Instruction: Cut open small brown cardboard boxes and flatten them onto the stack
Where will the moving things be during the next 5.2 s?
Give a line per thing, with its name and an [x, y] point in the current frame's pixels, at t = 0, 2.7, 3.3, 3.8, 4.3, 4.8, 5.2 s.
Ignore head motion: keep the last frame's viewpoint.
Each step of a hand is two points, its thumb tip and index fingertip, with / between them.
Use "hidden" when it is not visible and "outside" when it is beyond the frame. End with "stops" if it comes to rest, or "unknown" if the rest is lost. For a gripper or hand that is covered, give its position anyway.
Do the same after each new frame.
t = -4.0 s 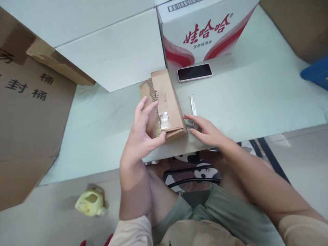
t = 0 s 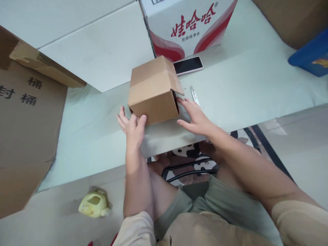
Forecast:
small brown cardboard box with torn seam: [155, 90] [291, 20] [233, 19] stops
small brown cardboard box with torn flap: [49, 67] [49, 67] [49, 67] [49, 67] [44, 67] [102, 128] [152, 117]
left hand: [145, 116]/[140, 112] [108, 120]/[111, 121] [107, 112]/[111, 113] [82, 134]/[80, 136] [79, 134]/[78, 135] [46, 141]/[57, 130] [114, 107]/[116, 102]
right hand: [176, 122]/[173, 100] [318, 88]/[312, 96] [222, 46]/[222, 40] [72, 103]/[68, 101] [53, 82]/[47, 81] [130, 130]/[133, 124] [168, 129]/[184, 94]

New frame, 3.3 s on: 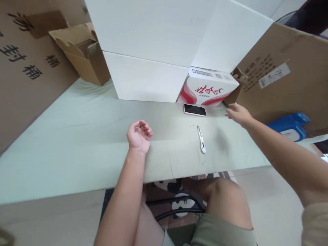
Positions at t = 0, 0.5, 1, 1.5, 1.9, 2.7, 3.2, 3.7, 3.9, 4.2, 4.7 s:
white utility knife: [201, 140] [201, 140] [201, 140] [201, 140] [201, 140] [201, 140] [201, 140] [203, 138] [206, 140] [232, 152] [212, 163]
small brown cardboard box with torn flap: [85, 55] [85, 55] [84, 60] [133, 138] [188, 141] [175, 140] [181, 129] [180, 129] [181, 127] [182, 127] [184, 127]
left hand: [138, 122]/[142, 124] [96, 134]/[96, 136] [87, 132]/[88, 134] [65, 130]/[81, 122] [160, 123]/[154, 118] unknown
right hand: [226, 110]/[225, 107] [103, 101]/[97, 96] [83, 73]/[77, 70] [166, 147]/[168, 142] [196, 156]/[217, 134] [200, 163]/[183, 151] [194, 154]/[187, 143] [200, 145]/[202, 136] [207, 142]/[202, 135] [220, 149]/[223, 145] [205, 163]/[197, 151]

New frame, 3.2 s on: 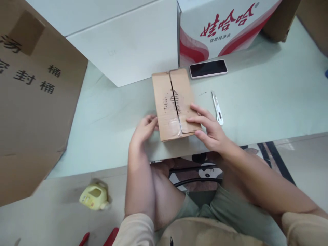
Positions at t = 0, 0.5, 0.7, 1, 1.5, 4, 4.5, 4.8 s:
white utility knife: [217, 108] [219, 106] [219, 109] [250, 124] [213, 144] hidden hidden hidden
small brown cardboard box with torn flap: [175, 105] [171, 104] [174, 102] [175, 100] [176, 100] [175, 99] [173, 118] [169, 118]
left hand: [154, 115]/[150, 112] [160, 113]/[165, 106] [164, 111]/[169, 101] [165, 112]/[170, 100] [169, 117]/[173, 101] [134, 115]/[141, 122] unknown
right hand: [193, 133]/[184, 121] [215, 116]/[218, 103] [219, 112]/[213, 103] [227, 123]/[235, 115] [202, 145]/[194, 130] [217, 98]/[210, 105] [230, 96]/[213, 106] [224, 101]/[214, 97]

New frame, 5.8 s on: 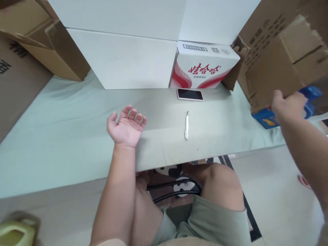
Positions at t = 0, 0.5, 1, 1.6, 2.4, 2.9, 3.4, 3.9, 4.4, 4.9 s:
white utility knife: [187, 126] [187, 126] [187, 126] [187, 126] [187, 126] [187, 126] [187, 126] [187, 125] [225, 139] [202, 140]
small brown cardboard box with torn flap: [284, 65] [236, 78] stops
small brown cardboard box with clear tape: [54, 44] [54, 44] [54, 44] [102, 78] [176, 131] [151, 135] [168, 122] [169, 123] [177, 123] [175, 123]
left hand: [112, 111]/[126, 108] [102, 110]/[117, 108] [62, 128]/[64, 125] [25, 149]/[30, 145] [152, 113]/[151, 107] [119, 113]/[124, 111] unknown
right hand: [257, 89]/[254, 92] [214, 107]/[213, 106] [81, 100]/[75, 98] unknown

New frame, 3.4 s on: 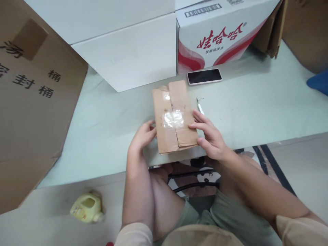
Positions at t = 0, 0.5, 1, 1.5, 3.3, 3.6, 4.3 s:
white utility knife: [200, 107] [203, 113] [246, 133] [214, 134] [239, 147] [257, 125] [200, 128]
small brown cardboard box with clear tape: [174, 116] [177, 117] [186, 115] [184, 115] [191, 118] [190, 116] [173, 105]
right hand: [196, 141]/[188, 126] [202, 118]/[204, 107] [233, 128]/[237, 127] [200, 126]/[195, 121] [218, 134]/[206, 138] [255, 118]/[230, 113] [200, 129]/[190, 121]

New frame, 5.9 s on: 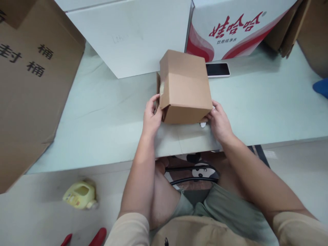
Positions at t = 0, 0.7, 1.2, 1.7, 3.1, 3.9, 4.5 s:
white utility knife: [203, 123] [203, 123] [203, 123] [203, 123] [203, 123] [187, 119] [98, 96]
small brown cardboard box with clear tape: [186, 87] [184, 92] [184, 102] [170, 105] [280, 40] stops
left hand: [163, 104]/[159, 96] [158, 104]/[155, 100] [158, 105]/[157, 105] [135, 100]/[143, 106] [128, 98]/[135, 99] [110, 106]/[115, 107] [90, 117]/[92, 117]
right hand: [210, 110]/[205, 99] [206, 112]/[223, 93] [225, 106]/[216, 102] [224, 102]/[223, 100] unknown

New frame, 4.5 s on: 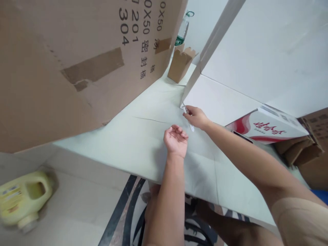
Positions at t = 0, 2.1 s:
small open brown cardboard box: [180, 65] [235, 159]
left hand: [173, 127]/[176, 128] [216, 136]/[223, 133]

